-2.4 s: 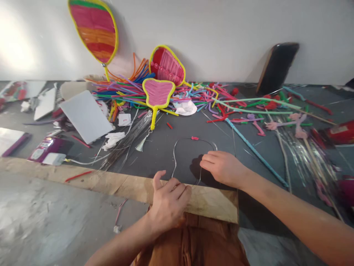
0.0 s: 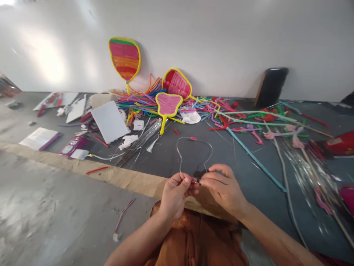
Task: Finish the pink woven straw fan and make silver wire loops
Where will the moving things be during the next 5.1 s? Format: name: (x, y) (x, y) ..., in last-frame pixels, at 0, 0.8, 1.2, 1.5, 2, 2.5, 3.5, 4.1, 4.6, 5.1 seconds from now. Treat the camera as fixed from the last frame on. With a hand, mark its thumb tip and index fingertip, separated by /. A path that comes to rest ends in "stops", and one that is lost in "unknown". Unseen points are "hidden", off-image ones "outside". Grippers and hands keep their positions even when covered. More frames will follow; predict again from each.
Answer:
silver wire loop: (194, 158) (199, 154) (200, 148) (201, 149) (197, 151) (202, 147) (213, 145) (203, 143) (205, 144) (202, 149)
pink woven fan with yellow rim and tassel: (169, 104) (169, 104) (169, 104) (169, 104) (169, 104) (169, 104) (201, 136) (205, 138) stops
left hand: (190, 177)/(189, 181) (198, 173)/(197, 177) (201, 169)/(200, 173) (200, 168)/(200, 164) (183, 147)/(183, 149) (175, 140)/(175, 136) (195, 167)/(193, 166) (184, 136)/(187, 135) (202, 126)/(196, 131) (207, 126)/(202, 133)
right hand: (208, 180)/(200, 182) (210, 177)/(209, 176) (213, 171)/(213, 171) (214, 169)/(216, 170) (210, 171)/(212, 169) (216, 167)/(219, 166) (227, 168)/(229, 169) (214, 161)/(218, 163) (213, 162)/(217, 164) (216, 174)/(216, 176)

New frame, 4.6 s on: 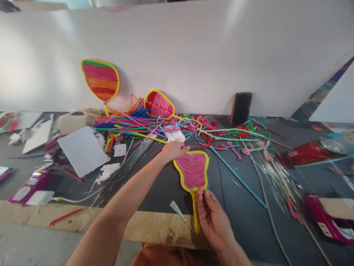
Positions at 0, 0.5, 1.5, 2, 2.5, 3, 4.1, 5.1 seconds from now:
silver wire loop: (193, 169) (191, 177) (186, 182) (190, 177) (192, 177) stops
left hand: (189, 148)/(184, 153) (194, 152)/(190, 158) (187, 159)/(191, 154) (186, 148)/(189, 148) (179, 162)/(178, 151) (195, 204)/(198, 207) (191, 207)/(197, 210) (175, 171)/(176, 163)
right hand: (203, 192)/(207, 192) (207, 205)/(207, 205) (209, 211)/(208, 212) (210, 208)/(209, 209) (206, 205)/(207, 207) (203, 205)/(204, 207) (205, 208)/(199, 207) (207, 209)/(201, 207)

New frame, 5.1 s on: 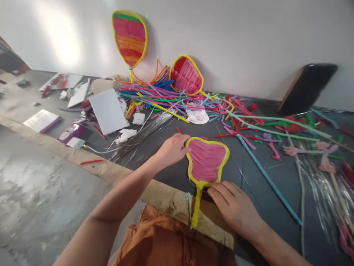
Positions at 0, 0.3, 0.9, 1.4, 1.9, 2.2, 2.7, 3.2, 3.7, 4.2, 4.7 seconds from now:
left hand: (187, 149)/(191, 141) (189, 149)/(193, 138) (209, 136)/(208, 139) (213, 136)/(213, 139) (211, 137)/(210, 138) (207, 140)/(209, 141) (203, 142)/(214, 143) (205, 143)/(213, 144) (205, 144)/(212, 147) (191, 149)/(209, 147) (190, 162)/(211, 146)
right hand: (215, 195)/(208, 191) (213, 196)/(206, 192) (215, 192)/(208, 189) (215, 193)/(209, 190) (213, 192)/(208, 191) (214, 193)/(208, 192) (217, 197)/(211, 197) (211, 197)/(206, 195) (205, 194)/(201, 193) (206, 193)/(201, 193) (208, 192)/(201, 193)

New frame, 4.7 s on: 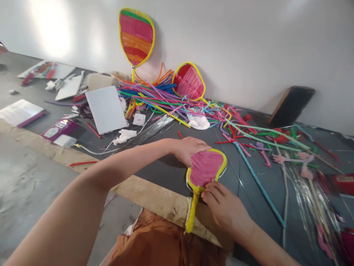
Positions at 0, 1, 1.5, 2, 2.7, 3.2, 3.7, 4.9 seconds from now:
left hand: (192, 166)/(211, 151) (192, 144)/(202, 146) (194, 146)/(194, 144) (187, 146)/(192, 141) (186, 148)/(193, 147) (186, 170)/(195, 165) (191, 186)/(192, 182) (198, 188)/(197, 193)
right hand: (209, 197)/(202, 197) (205, 193)/(199, 195) (207, 195)/(200, 193) (208, 196)/(200, 193) (207, 197)/(200, 194) (208, 198)/(202, 198) (207, 198)/(203, 199) (239, 186)/(230, 181)

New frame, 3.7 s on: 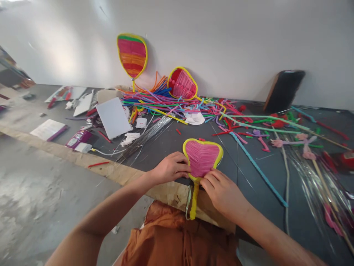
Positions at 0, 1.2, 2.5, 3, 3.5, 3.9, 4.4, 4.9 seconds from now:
silver wire loop: (202, 159) (204, 159) (203, 155) (199, 160) (197, 160) (196, 161) (195, 161) (195, 165)
pink woven fan with yellow rim and tassel: (202, 158) (203, 158) (203, 154) (197, 160) (195, 160) (195, 160) (195, 161) (193, 165)
left hand: (190, 175)/(191, 172) (196, 176)/(196, 181) (195, 175)/(199, 180) (190, 184)/(193, 190) (189, 187)/(194, 190) (189, 186)/(196, 188) (187, 187)/(195, 189) (186, 192)/(192, 193)
right hand: (206, 185)/(203, 187) (235, 170)/(226, 168) (233, 170)/(228, 156) (222, 157)/(215, 153) (214, 157)/(217, 161) (210, 161)/(213, 167) (211, 160)/(214, 165) (210, 146)/(210, 150)

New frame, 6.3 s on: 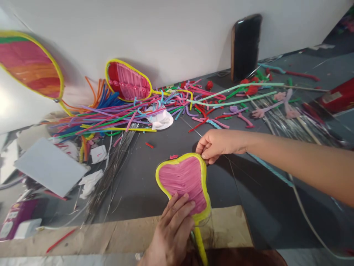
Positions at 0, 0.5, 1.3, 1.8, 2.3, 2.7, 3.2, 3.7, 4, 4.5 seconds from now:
silver wire loop: (185, 185) (184, 184) (185, 185) (185, 186) (184, 186) (184, 187) (183, 185) (196, 181) (200, 178) (201, 174)
left hand: (187, 225)/(195, 219) (187, 225)/(195, 220) (184, 224)/(194, 221) (187, 221)/(193, 224) (187, 222)/(195, 224) (188, 226)/(198, 221) (188, 223)/(195, 225) (193, 220)/(202, 216) (193, 215)/(202, 213) (190, 213)/(198, 212)
right hand: (204, 161)/(199, 160) (202, 160)/(199, 160) (197, 170)/(199, 169) (199, 180)/(207, 189) (200, 188)/(207, 182) (198, 189)/(208, 186) (201, 191)/(210, 194) (220, 183)/(215, 184) (227, 180)/(215, 179) (222, 179)/(212, 182)

